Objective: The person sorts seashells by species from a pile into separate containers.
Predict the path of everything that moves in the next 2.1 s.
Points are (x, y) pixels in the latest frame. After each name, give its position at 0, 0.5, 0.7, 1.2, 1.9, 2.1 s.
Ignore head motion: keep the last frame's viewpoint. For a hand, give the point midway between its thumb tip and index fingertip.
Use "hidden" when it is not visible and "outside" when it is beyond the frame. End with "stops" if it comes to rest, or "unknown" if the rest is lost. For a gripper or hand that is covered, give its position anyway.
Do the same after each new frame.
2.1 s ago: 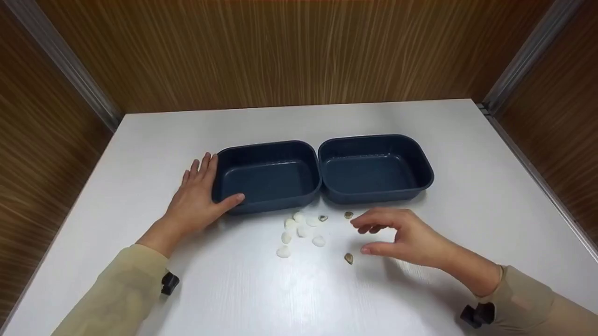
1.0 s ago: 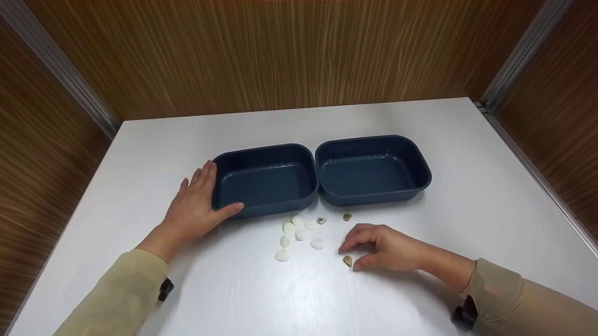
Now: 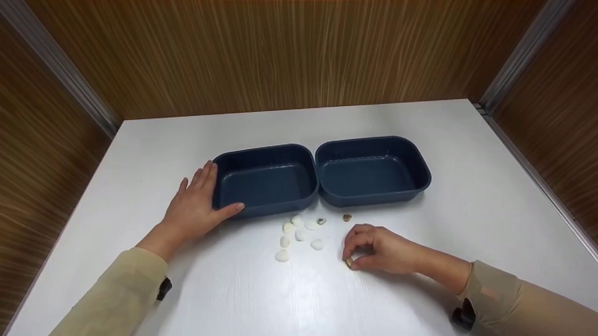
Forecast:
brown teardrop seashell: (349, 262) (349, 264) (347, 263) (348, 262) (309, 192) (291, 174)
right hand: (352, 262) (353, 264) (351, 263) (354, 258) (316, 191) (297, 173)

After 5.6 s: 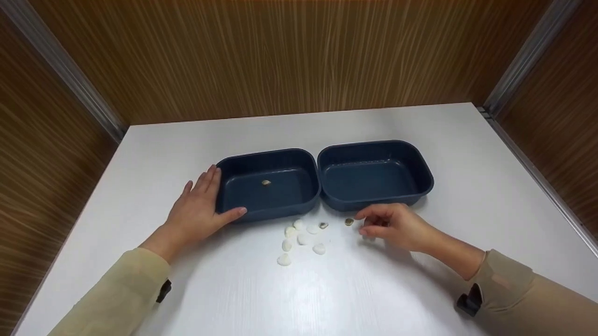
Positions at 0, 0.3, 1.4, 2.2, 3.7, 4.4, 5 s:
small round brown seashell: (349, 221) (349, 221) (349, 223) (352, 234) (358, 235) (356, 238) (340, 226)
right hand: (364, 225) (362, 225) (358, 228) (358, 233) (360, 237) (361, 237) (347, 225)

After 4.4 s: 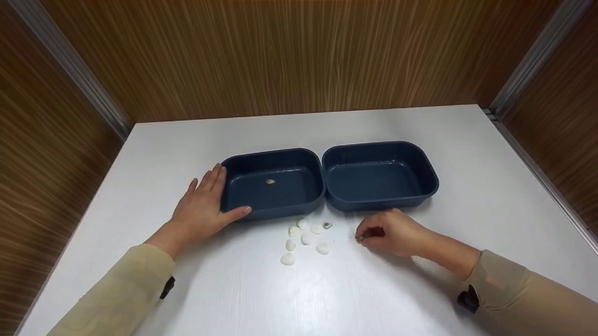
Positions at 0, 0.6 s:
small round brown seashell: (360, 239) (345, 227)
right hand: (365, 238) (352, 225)

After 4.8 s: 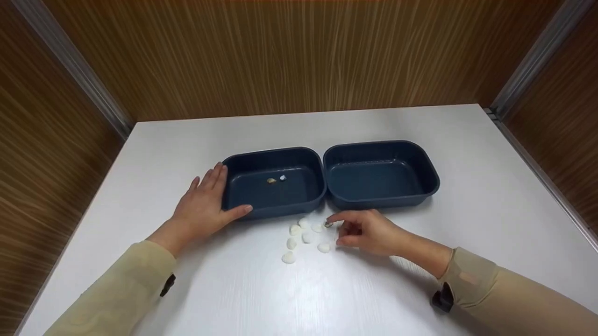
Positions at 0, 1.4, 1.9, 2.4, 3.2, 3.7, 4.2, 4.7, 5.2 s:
small gray and white seashell: (328, 224) (329, 227) (333, 231) (335, 236) (337, 239) (340, 244) (338, 272) stops
right hand: (337, 232) (337, 232) (339, 234) (341, 236) (344, 239) (348, 240) (352, 250) (346, 268) (344, 270)

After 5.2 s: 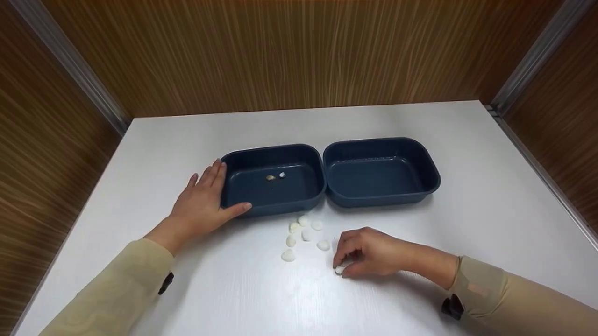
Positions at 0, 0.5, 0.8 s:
small gray and white seashell: (339, 271) (334, 236) (324, 202)
right hand: (344, 268) (341, 236) (330, 203)

